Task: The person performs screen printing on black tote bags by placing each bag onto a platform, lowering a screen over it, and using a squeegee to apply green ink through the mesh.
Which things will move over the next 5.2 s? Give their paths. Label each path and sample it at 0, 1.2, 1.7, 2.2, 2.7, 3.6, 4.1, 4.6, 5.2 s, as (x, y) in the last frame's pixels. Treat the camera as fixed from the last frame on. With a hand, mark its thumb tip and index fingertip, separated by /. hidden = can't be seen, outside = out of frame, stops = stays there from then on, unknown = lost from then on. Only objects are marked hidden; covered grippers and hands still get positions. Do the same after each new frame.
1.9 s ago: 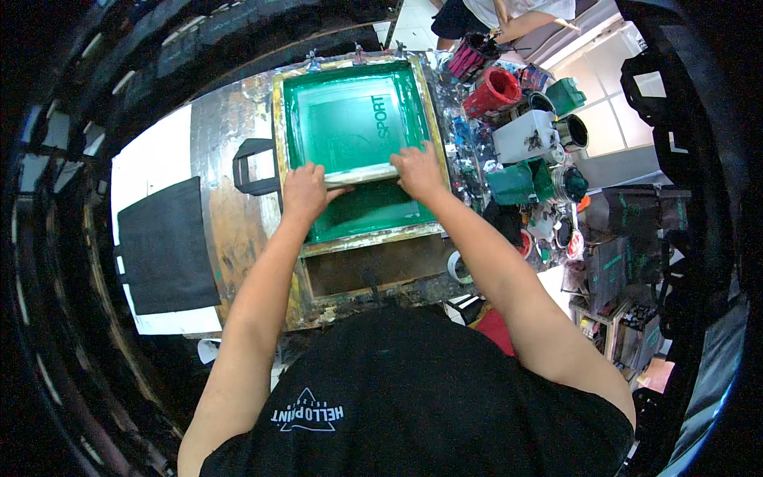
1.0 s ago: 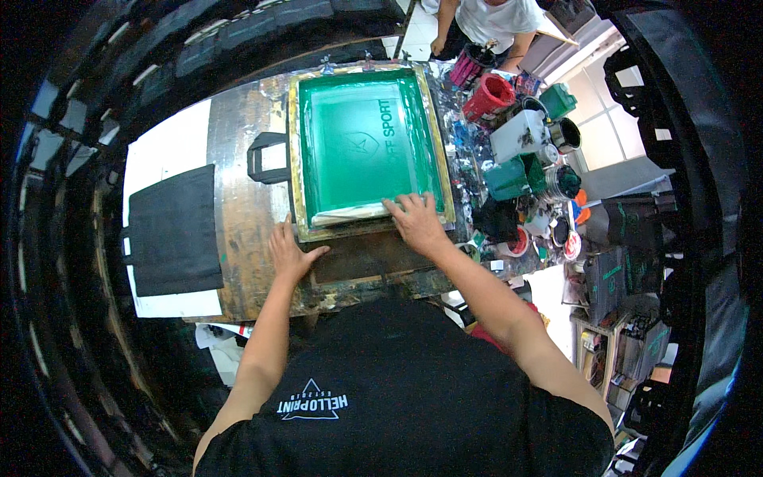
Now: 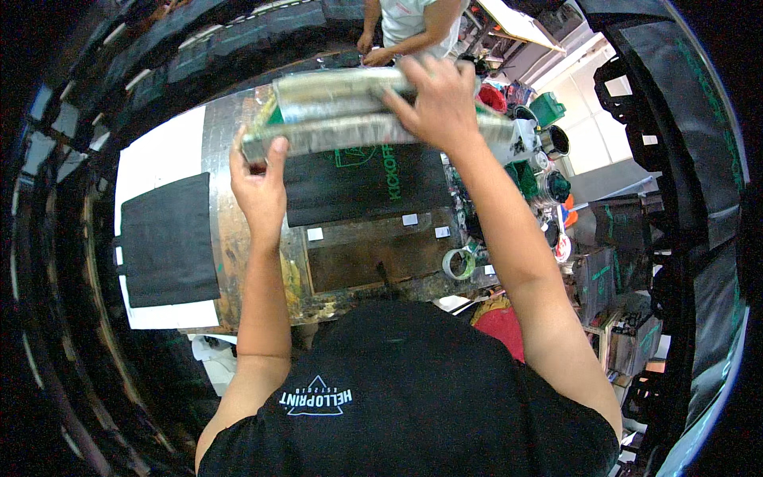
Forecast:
wooden squeegee: (358, 91) (357, 31) (367, 46) (370, 43) (370, 43) (360, 40) (361, 43) (365, 52) (363, 175)
printing screen with green ink: (376, 125) (345, 72) (363, 80) (365, 79) (366, 82) (370, 80) (376, 79) (378, 90) (359, 154)
black tote bag: (364, 173) (244, 175) (226, 162) (226, 162) (226, 162) hidden hidden hidden hidden
black tote bag: (166, 242) (166, 242) (166, 242) (162, 252) (162, 235) (310, 167) (361, 165) (354, 161) (354, 161)
left hand: (286, 141)/(247, 125) (152, 193)/(142, 196) (222, 272)/(196, 262) (209, 267)/(200, 256) (192, 241)/(189, 230) (359, 248)/(346, 202) (416, 248)/(404, 201) (375, 190)/(359, 159) (274, 236)/(303, 230)
right hand: (383, 93)/(402, 66) (374, 30)/(398, 9) (401, 47)/(420, 27) (409, 46)/(426, 28) (404, 48)/(418, 29) (366, 26)/(410, 35) (370, 24)/(412, 32) (386, 48)/(409, 29) (398, 185)/(391, 157)

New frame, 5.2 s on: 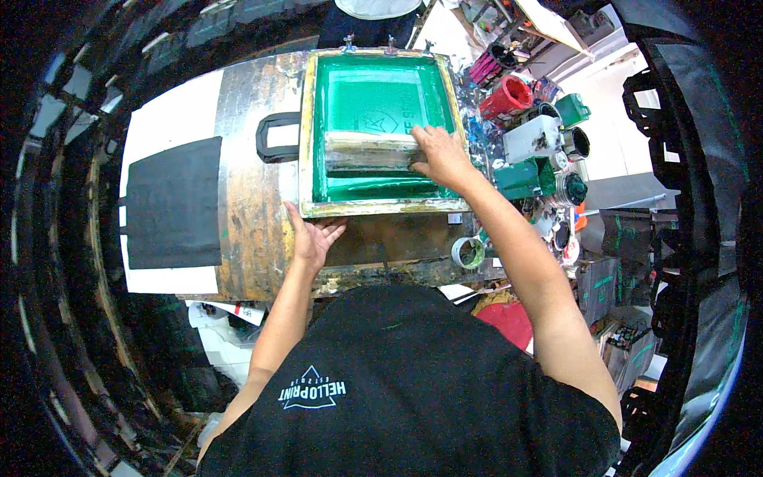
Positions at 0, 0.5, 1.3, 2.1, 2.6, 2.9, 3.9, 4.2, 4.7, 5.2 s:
wooden squeegee: (384, 150) (378, 166) (368, 64) (399, 183) (396, 137) (388, 99) (374, 64) (378, 69) (380, 88) (380, 185)
left hand: (285, 204)/(315, 201) (292, 205)/(320, 205) (284, 212)/(316, 216) (291, 202)/(319, 204) (290, 204)/(319, 206) (286, 209)/(314, 217) (313, 199)/(321, 244) (366, 90)/(351, 72) (370, 95)/(347, 86) (374, 195)/(350, 185)
right hand: (418, 165)/(415, 136) (410, 178)/(402, 152) (391, 67)/(385, 48) (432, 194)/(425, 169) (431, 135)/(417, 121) (420, 91)/(406, 81) (406, 69)/(397, 51) (407, 71)/(401, 60) (401, 95)/(395, 86) (407, 190)/(401, 180)

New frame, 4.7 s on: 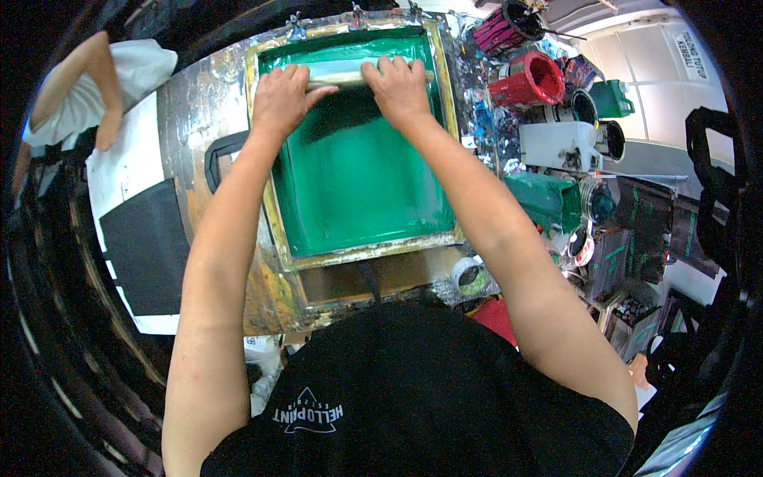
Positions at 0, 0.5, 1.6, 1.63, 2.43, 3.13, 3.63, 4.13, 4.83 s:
wooden squeegee: (346, 78) (361, 213) (356, 242) (356, 242) (319, 52) (317, 75) (320, 84) (330, 60) (272, 72)
printing screen with green ink: (358, 145) (358, 145) (360, 146) (360, 146) (360, 87) (313, 97) (317, 99) (345, 85) (327, 92)
black tote bag: (348, 150) (348, 150) (348, 150) (348, 150) (359, 162) (172, 224) (84, 228) (84, 228) hidden
black tote bag: (145, 250) (145, 250) (145, 250) (145, 250) (145, 250) (145, 250) (145, 250) (152, 257) (281, 173)
left hand: (332, 91)/(300, 84) (355, 227)/(324, 222) (300, 256)/(263, 233) (297, 256)/(260, 233) (296, 215)/(277, 207) (135, 241)/(126, 244) (208, 280)/(191, 278) (194, 259)/(189, 254) (377, 136)/(374, 125)
right hand: (377, 82)/(367, 70) (395, 213)/(386, 204) (394, 249)/(385, 229) (391, 249)/(387, 226) (380, 64)/(442, 1) (376, 96)/(439, 11) (411, 77)/(460, 12) (416, 67)/(454, 10) (336, 78)/(401, 12)

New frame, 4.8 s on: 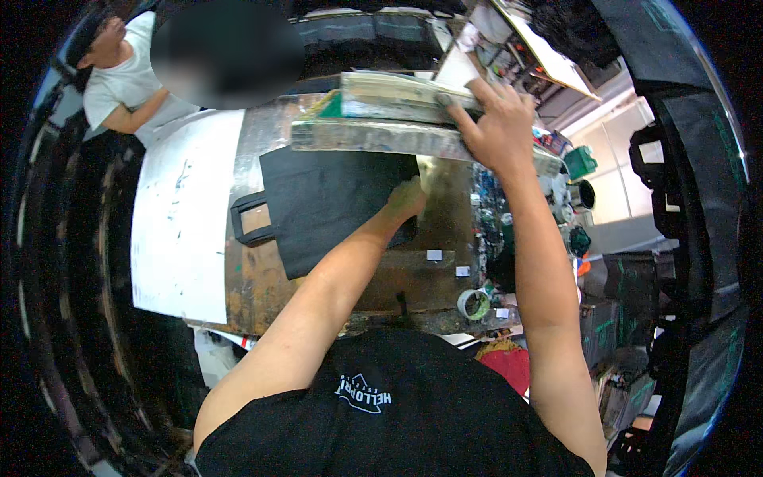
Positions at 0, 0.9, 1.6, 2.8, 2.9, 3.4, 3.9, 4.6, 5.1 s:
wooden squeegee: (420, 98) (444, 93) (436, 94) (414, 204) (415, 200) (403, 227) (401, 204) (401, 119) (403, 118)
printing screen with green ink: (417, 131) (447, 131) (436, 131) (411, 180) (410, 182) (409, 186) (412, 186) (404, 196) (404, 189)
black tote bag: (337, 205) (408, 194) (406, 196) (401, 188) stops
left hand: (418, 194)/(417, 188) (423, 274)/(421, 232) (425, 279)/(413, 234) (327, 243)/(351, 248) (326, 244)/(352, 249) (323, 243)/(344, 254) (323, 248)/(341, 258) (319, 253)/(340, 266) (360, 255)/(359, 274)
right hand: (447, 107)/(471, 92) (456, 79)/(492, 98) (455, 97)/(479, 86) (441, 223)/(441, 195) (444, 218)/(443, 189) (433, 241)/(432, 215) (431, 213)/(425, 195) (425, 125)/(419, 104) (430, 129)/(429, 110)

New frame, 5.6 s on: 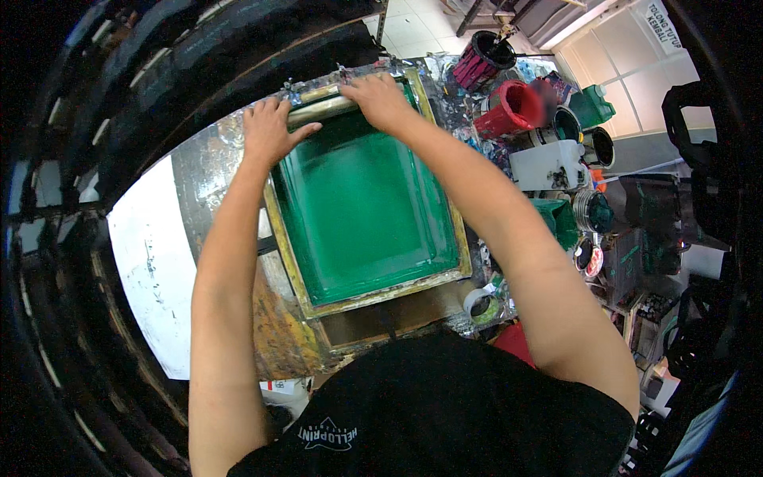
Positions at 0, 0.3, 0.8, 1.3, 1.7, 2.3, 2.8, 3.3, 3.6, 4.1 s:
wooden squeegee: (324, 109) (336, 111) (347, 158) (370, 246) (374, 259) (376, 276) (378, 276) (370, 274) (324, 185) (281, 109)
printing screen with green ink: (361, 197) (361, 197) (361, 197) (361, 197) (361, 197) (361, 197) (357, 198) (356, 212) (358, 178) (344, 113)
black tote bag: (354, 203) (354, 203) (354, 203) (354, 203) (354, 203) (354, 203) (354, 203) (354, 203) (354, 203) (355, 186)
left hand: (319, 126)/(287, 104) (323, 127)/(289, 124) (334, 175)/(300, 172) (358, 265)/(325, 256) (362, 281)/(328, 273) (346, 301)/(305, 272) (330, 302)/(297, 279) (315, 306)/(277, 279) (247, 281)/(205, 251) (310, 262)/(277, 260)
right hand: (362, 103)/(348, 90) (376, 113)/(368, 95) (390, 147)/(384, 141) (414, 240)/(408, 228) (416, 262)/(410, 243) (408, 279)/(394, 265) (410, 279)/(394, 268) (408, 278)/(400, 256) (357, 195)/(389, 139) (322, 113)/(376, 42)

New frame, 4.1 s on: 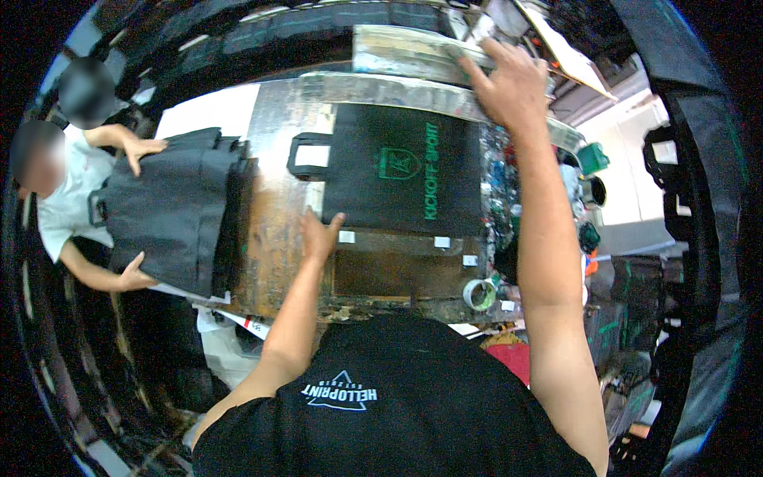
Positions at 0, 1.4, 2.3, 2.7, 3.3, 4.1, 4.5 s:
wooden squeegee: (432, 56) (443, 88) (441, 94) (441, 60) (432, 65) (437, 66) (439, 65)
printing screen with green ink: (435, 93) (425, 111) (421, 111) (431, 96) (435, 96) (438, 105) (436, 99)
black tote bag: (402, 169) (278, 150) (146, 100) (146, 100) hidden hidden hidden
black tote bag: (167, 215) (167, 215) (167, 215) (174, 197) (340, 194) (349, 193) (368, 187)
left hand: (343, 216)/(312, 205) (213, 167)/(210, 155) (215, 234)/(196, 229) (216, 192)/(211, 191) (420, 187)/(409, 175) (414, 264)/(397, 225) unknown
right hand: (458, 62)/(485, 50) (469, 98)/(495, 79) (468, 101)/(496, 82) (469, 73)/(490, 59) (465, 68)/(488, 61) (459, 64)/(483, 60) (457, 56)/(484, 52)

